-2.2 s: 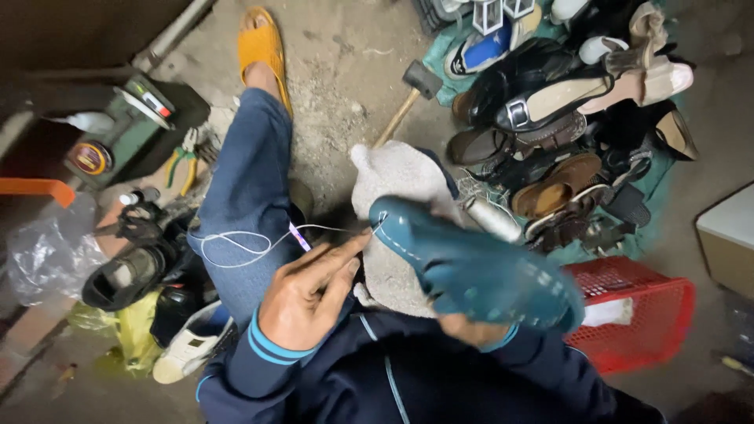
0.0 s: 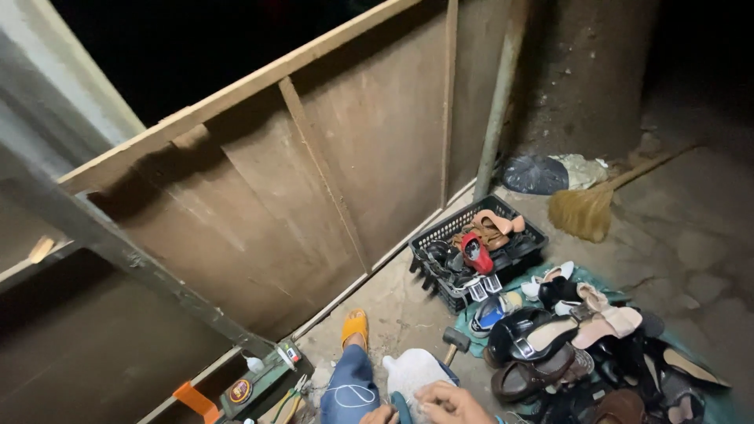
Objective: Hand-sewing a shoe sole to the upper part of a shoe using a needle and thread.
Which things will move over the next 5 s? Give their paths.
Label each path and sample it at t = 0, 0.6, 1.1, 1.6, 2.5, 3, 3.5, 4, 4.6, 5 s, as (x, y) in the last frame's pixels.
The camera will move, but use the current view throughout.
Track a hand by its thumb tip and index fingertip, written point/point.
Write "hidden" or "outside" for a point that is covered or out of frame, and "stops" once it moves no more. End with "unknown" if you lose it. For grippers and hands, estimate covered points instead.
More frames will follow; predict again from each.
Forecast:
teal slip-on shoe: (401, 409) (395, 412) outside outside (395, 418) (398, 415) (410, 404) (405, 411) (415, 402) (403, 407)
sewing awl: hidden hidden hidden (378, 422) (366, 419) (379, 420) (390, 413) (376, 422) (391, 406) hidden
white sewing thread: (351, 396) (351, 396) (363, 387) (359, 387) (361, 384) (363, 390) (357, 392) (361, 394) (353, 391) (367, 388)
right hand: (422, 405)/(419, 409) (405, 401)/(401, 398) (410, 407)/(396, 381) (405, 401)/(384, 393) outside/(413, 406) outside outside/(435, 423) outside outside outside

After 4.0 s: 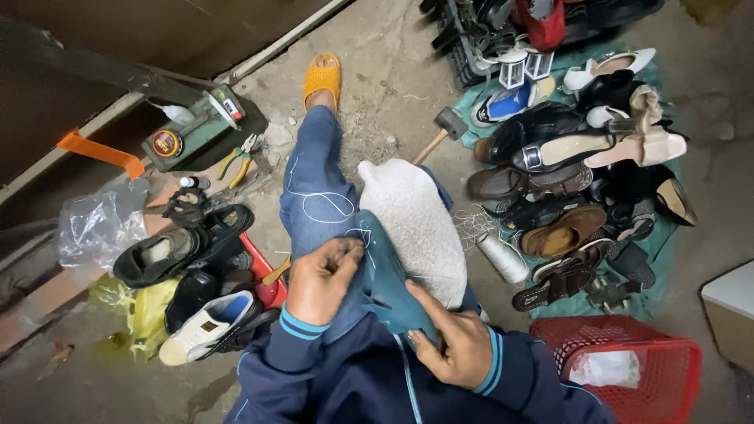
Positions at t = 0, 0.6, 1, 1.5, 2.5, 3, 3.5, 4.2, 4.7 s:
teal slip-on shoe: (392, 286) (412, 288) (391, 283) (365, 288) (365, 288) (378, 281) (388, 274) (388, 274) (412, 270)
sewing awl: (345, 251) (368, 238) hidden hidden hidden (350, 264) hidden hidden (279, 226)
white sewing thread: (329, 208) (318, 207) (336, 216) (241, 280) (340, 239) (329, 260) (333, 259) (304, 254) (339, 238)
left hand: (357, 252)/(360, 249) (375, 237)/(378, 226) (356, 282)/(345, 299) (49, 327)/(91, 348) (315, 261)/(306, 238) (348, 270)/(367, 246) (348, 262)/(364, 240) (206, 280)/(203, 271) (302, 244)/(287, 230)
right hand: (414, 333)/(411, 285) (438, 335)/(442, 289) (411, 332)/(412, 291) (434, 296)/(435, 268) (393, 245)/(394, 272) (458, 281)/(472, 301) (468, 284)/(474, 307) (420, 265)/(419, 226) (455, 302)/(458, 286)

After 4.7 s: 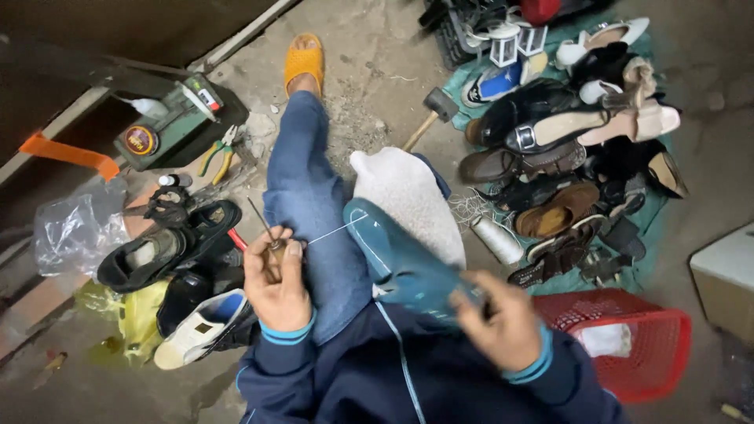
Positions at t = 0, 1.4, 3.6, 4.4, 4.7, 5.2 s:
teal slip-on shoe: (408, 266) (487, 250) hidden hidden (401, 323) (399, 298)
sewing awl: (266, 227) (413, 229) hidden hidden hidden hidden
white sewing thread: (331, 232) (331, 236) (331, 236) (343, 246) (348, 251) (395, 259)
left hand: (292, 246)/(275, 231) (388, 258)/(410, 234) unknown
right hand: (454, 298)/(456, 280) (509, 278)/(517, 244) (647, 343)/(631, 321) (411, 288)/(398, 265) (441, 280)/(429, 275) (433, 259)/(421, 253)

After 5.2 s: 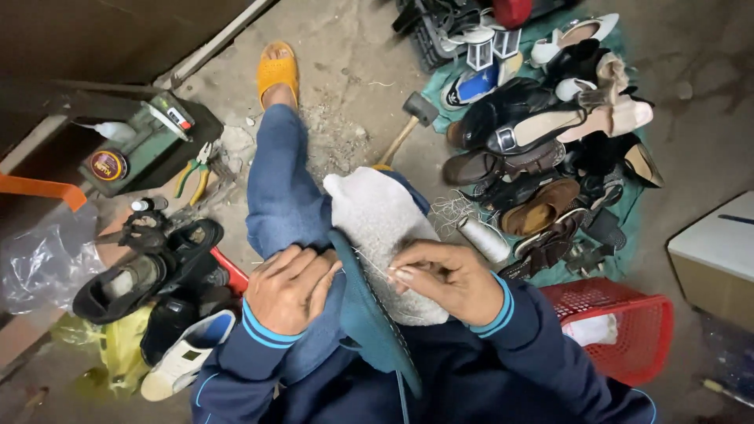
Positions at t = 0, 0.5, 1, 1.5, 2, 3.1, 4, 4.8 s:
teal slip-on shoe: (371, 316) (372, 311) (375, 312) (376, 322) (379, 312) (393, 294) (418, 290) (383, 306)
sewing awl: hidden hidden hidden (313, 288) (302, 294) (355, 320) (361, 267) hidden
white sewing thread: (372, 266) (360, 244) (358, 255) (357, 264) (339, 277) (343, 286) (287, 303) (289, 279)
left hand: (334, 260)/(334, 264) (337, 258)/(335, 264) (338, 258)/(336, 265) (338, 293)/(293, 300) (314, 297)/(292, 318) (356, 320)/(336, 341) (368, 280)/(370, 270) (131, 379)/(124, 386)
right hand: (402, 275)/(390, 269) (397, 253)/(377, 246) (369, 262)/(357, 248) (371, 266)/(360, 241) (407, 287)/(391, 287) (437, 316)/(412, 266) (471, 308)/(487, 329) (429, 332)/(439, 334)

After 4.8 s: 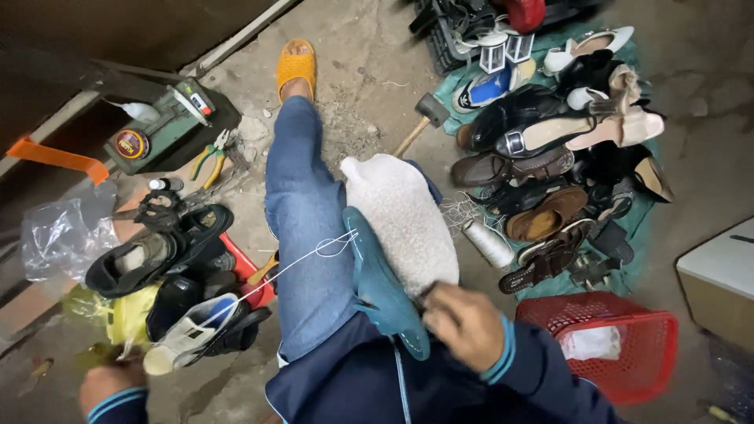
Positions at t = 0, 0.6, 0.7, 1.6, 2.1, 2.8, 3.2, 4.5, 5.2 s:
teal slip-on shoe: (384, 285) (384, 285) (384, 285) (449, 261) (453, 255) (454, 253) (454, 252) (428, 281) (413, 282)
sewing awl: hidden hidden hidden (308, 235) (385, 255) (399, 246) (396, 243) (381, 232) hidden
white sewing thread: (295, 263) (415, 253) (411, 248) (338, 249) (327, 250) (327, 250) (327, 250) hidden (413, 267)
left hand: (137, 347)/(129, 354) (340, 259)/(344, 248) (349, 258)/(354, 251) (310, 268)/(305, 236) (362, 285)/(373, 265) (379, 270)/(391, 249) (372, 271)/(388, 247) (357, 259)/(376, 236) (377, 241)/(391, 227)
right hand: (427, 311)/(438, 316) (506, 261)/(499, 282) (496, 255)/(499, 278) (521, 256)/(521, 278) (521, 245)/(508, 252) (521, 243)/(509, 248) (522, 242)/(508, 246) (422, 330)/(439, 255) (502, 311)/(444, 235)

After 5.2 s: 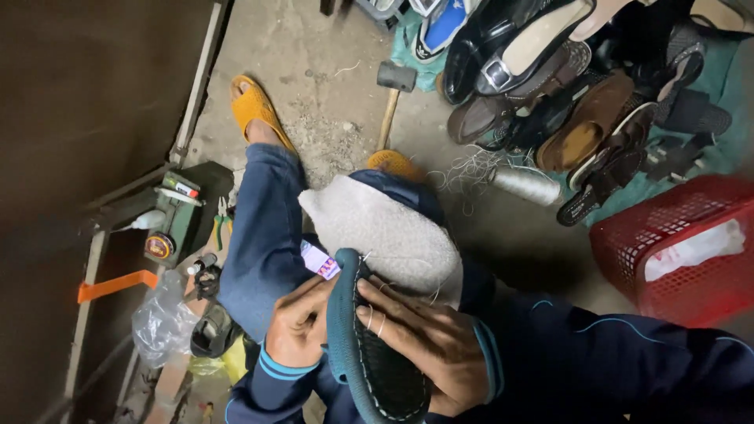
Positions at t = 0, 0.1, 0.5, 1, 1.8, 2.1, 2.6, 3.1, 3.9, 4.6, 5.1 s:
teal slip-on shoe: (371, 342) (372, 339) (345, 366) (351, 376) (344, 361) (346, 364) (339, 352) (340, 350) (338, 366) stops
white sewing thread: (375, 318) (373, 319) (366, 348) (371, 315) (367, 300) (364, 297) (338, 296) (353, 282) (342, 305) (340, 294) (361, 243)
left hand: (335, 300)/(348, 275) (337, 301)/(343, 273) (320, 321)/(330, 302) (314, 332)/(321, 320) (312, 317)/(319, 318) (317, 327)/(315, 315) (311, 320)/(307, 333) (313, 307)/(320, 306) (306, 317)/(315, 315) stops
right hand: (413, 412)/(361, 309) outside/(359, 310) (375, 421)/(340, 349) (391, 291)/(391, 269) (341, 301)/(322, 293) (349, 312)/(327, 289) (333, 300)/(319, 284) (339, 353)/(332, 307) (339, 307)/(323, 293) (307, 295)/(301, 291) (373, 220)/(376, 208)

